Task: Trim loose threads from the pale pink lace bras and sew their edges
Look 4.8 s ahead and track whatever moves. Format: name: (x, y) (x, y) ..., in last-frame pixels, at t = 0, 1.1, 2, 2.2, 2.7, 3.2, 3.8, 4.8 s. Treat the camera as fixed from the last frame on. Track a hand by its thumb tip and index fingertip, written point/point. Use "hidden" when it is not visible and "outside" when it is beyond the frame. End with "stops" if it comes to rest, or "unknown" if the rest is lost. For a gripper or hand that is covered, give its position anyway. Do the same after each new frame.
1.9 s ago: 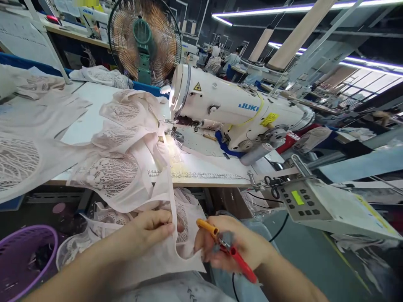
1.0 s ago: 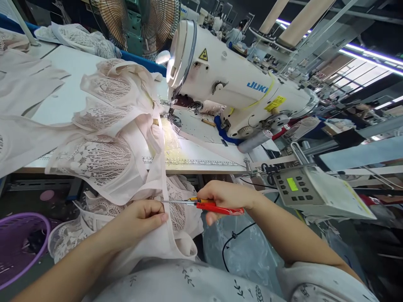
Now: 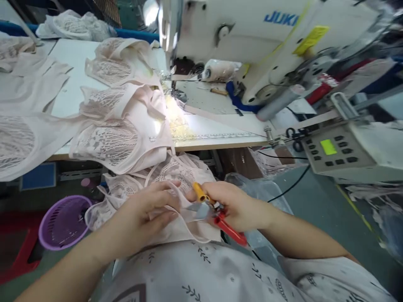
red and orange handled scissors: (215, 211) (219, 172) (198, 167) (189, 160) (192, 163) (205, 161) (200, 167) (223, 165)
pale pink lace bra: (176, 222) (189, 187) (181, 189) (178, 189) (179, 188) (176, 186) (176, 187) (202, 188)
left hand: (172, 210)/(180, 216) (181, 166)/(184, 169) (178, 161)/(175, 166) (177, 164)/(172, 162) (175, 170)/(176, 174) (161, 163)/(150, 167) (159, 166)/(150, 169) (206, 169)/(207, 176)
right hand: (203, 217)/(212, 213) (207, 187)/(212, 174) (198, 170)/(203, 169) (187, 170)/(195, 164) (185, 171)/(187, 164) (198, 168)/(211, 166) (197, 176)/(211, 169) (216, 176)/(232, 171)

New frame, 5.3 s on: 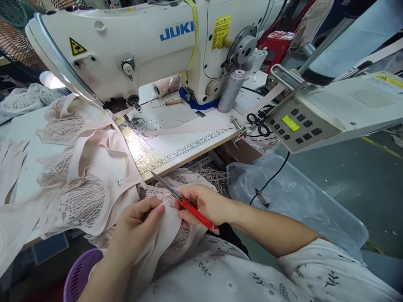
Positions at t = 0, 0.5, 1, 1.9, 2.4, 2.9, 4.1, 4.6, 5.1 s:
red and orange handled scissors: (183, 201) (195, 210) (195, 209) (166, 218) (159, 233) (292, 122) (101, 149) (156, 226) (209, 255)
pale pink lace bra: (165, 235) (168, 234) (168, 234) (159, 242) (90, 276) (124, 267) (142, 232) hidden hidden
pale pink lace bra: (85, 185) (85, 185) (85, 185) (85, 185) (85, 185) (85, 185) (90, 189) outside (149, 272)
left hand: (162, 205)/(166, 211) (161, 206)/(162, 216) (158, 205)/(159, 216) (147, 216)/(157, 207) unknown
right hand: (175, 222)/(182, 212) (200, 237)/(208, 215) (192, 234)/(208, 215) (167, 228)/(184, 219) (95, 283)/(147, 272) (250, 131)/(271, 140) (101, 159)/(102, 156) (132, 277)/(157, 233) (190, 280)/(202, 268)

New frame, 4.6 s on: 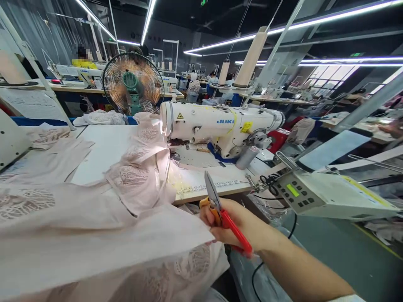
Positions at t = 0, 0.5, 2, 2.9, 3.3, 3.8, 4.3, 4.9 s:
red and orange handled scissors: (220, 214) (246, 259) (201, 208) (213, 221) (217, 221) (220, 225) (220, 223) (215, 232)
pale pink lace bra: (126, 247) (181, 276) (184, 258) (184, 257) (189, 260) (187, 256) (189, 250) (186, 261)
right hand: (206, 239)/(215, 224) (229, 279)/(239, 269) (200, 226)/(212, 216) (203, 225)/(210, 224) (204, 225)/(208, 221) (209, 229)/(212, 225) (212, 227)/(217, 227) (212, 249)/(218, 241)

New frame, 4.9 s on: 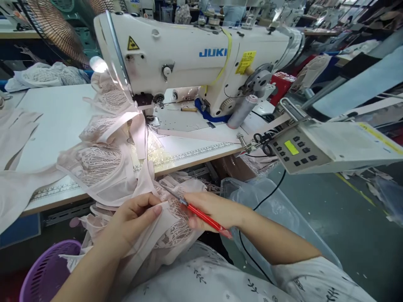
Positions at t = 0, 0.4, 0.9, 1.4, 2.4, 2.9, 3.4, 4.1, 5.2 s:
red and orange handled scissors: (189, 206) (191, 216) (192, 212) (176, 210) (249, 166) (311, 153) (216, 153) (190, 145) (120, 140)
pale pink lace bra: (161, 235) (161, 235) (162, 234) (159, 239) (134, 234) (105, 243) (156, 226) (150, 226) (150, 226)
pale pink lace bra: (104, 155) (104, 155) (104, 155) (104, 155) (104, 155) (104, 155) (104, 155) (115, 160) outside
right hand: (183, 228)/(193, 214) (186, 240)/(201, 221) (183, 228)/(203, 221) (161, 229)/(184, 217) (195, 198)/(210, 207) (261, 160)/(268, 166) (219, 155)/(229, 162) (174, 144)/(185, 145) (96, 138)/(113, 141)

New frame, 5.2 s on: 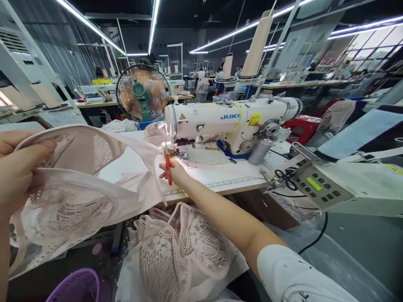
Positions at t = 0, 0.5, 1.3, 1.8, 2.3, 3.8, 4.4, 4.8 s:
red and orange handled scissors: (168, 166) (179, 178) (210, 216) (199, 214) (194, 202) (208, 229) (231, 224) (226, 223)
pale pink lace bra: (79, 185) (86, 218) (165, 245) (162, 245) (167, 243) (218, 247) (203, 232) (194, 226)
right hand: (155, 163)/(163, 167) (169, 197)/(174, 188) (208, 239)/(208, 230) (198, 227)/(209, 224) (190, 222)/(200, 216) (220, 242)/(214, 233) (214, 234)/(220, 228) (212, 227)/(215, 228)

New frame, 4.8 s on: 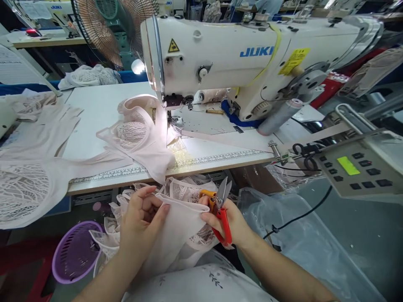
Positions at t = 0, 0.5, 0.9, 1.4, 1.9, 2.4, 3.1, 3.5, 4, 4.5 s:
red and orange handled scissors: (219, 210) (214, 206) (208, 207) (209, 207) (204, 209) (217, 206) (221, 215) (222, 215) (223, 213) (213, 207)
pale pink lace bra: (176, 231) (174, 230) (174, 225) (189, 227) (178, 227) (182, 228) (187, 225) (187, 225) (188, 225) (184, 226)
left hand: (166, 205)/(154, 190) (163, 203)/(162, 202) (161, 196)/(158, 198) (188, 209)/(195, 206) (179, 199)/(175, 208) (185, 199)/(184, 203) (193, 198)/(189, 209) (192, 198)/(187, 210) (193, 198)/(189, 207) (190, 198)/(180, 202)
right hand: (201, 216)/(205, 212) (195, 206)/(200, 209) (191, 208)/(207, 209) (195, 210)/(203, 211) (193, 213)/(202, 211) (198, 221)/(199, 214) (220, 240)/(232, 224) (218, 245)/(235, 226) (212, 224)/(237, 221) (205, 228)/(219, 212)

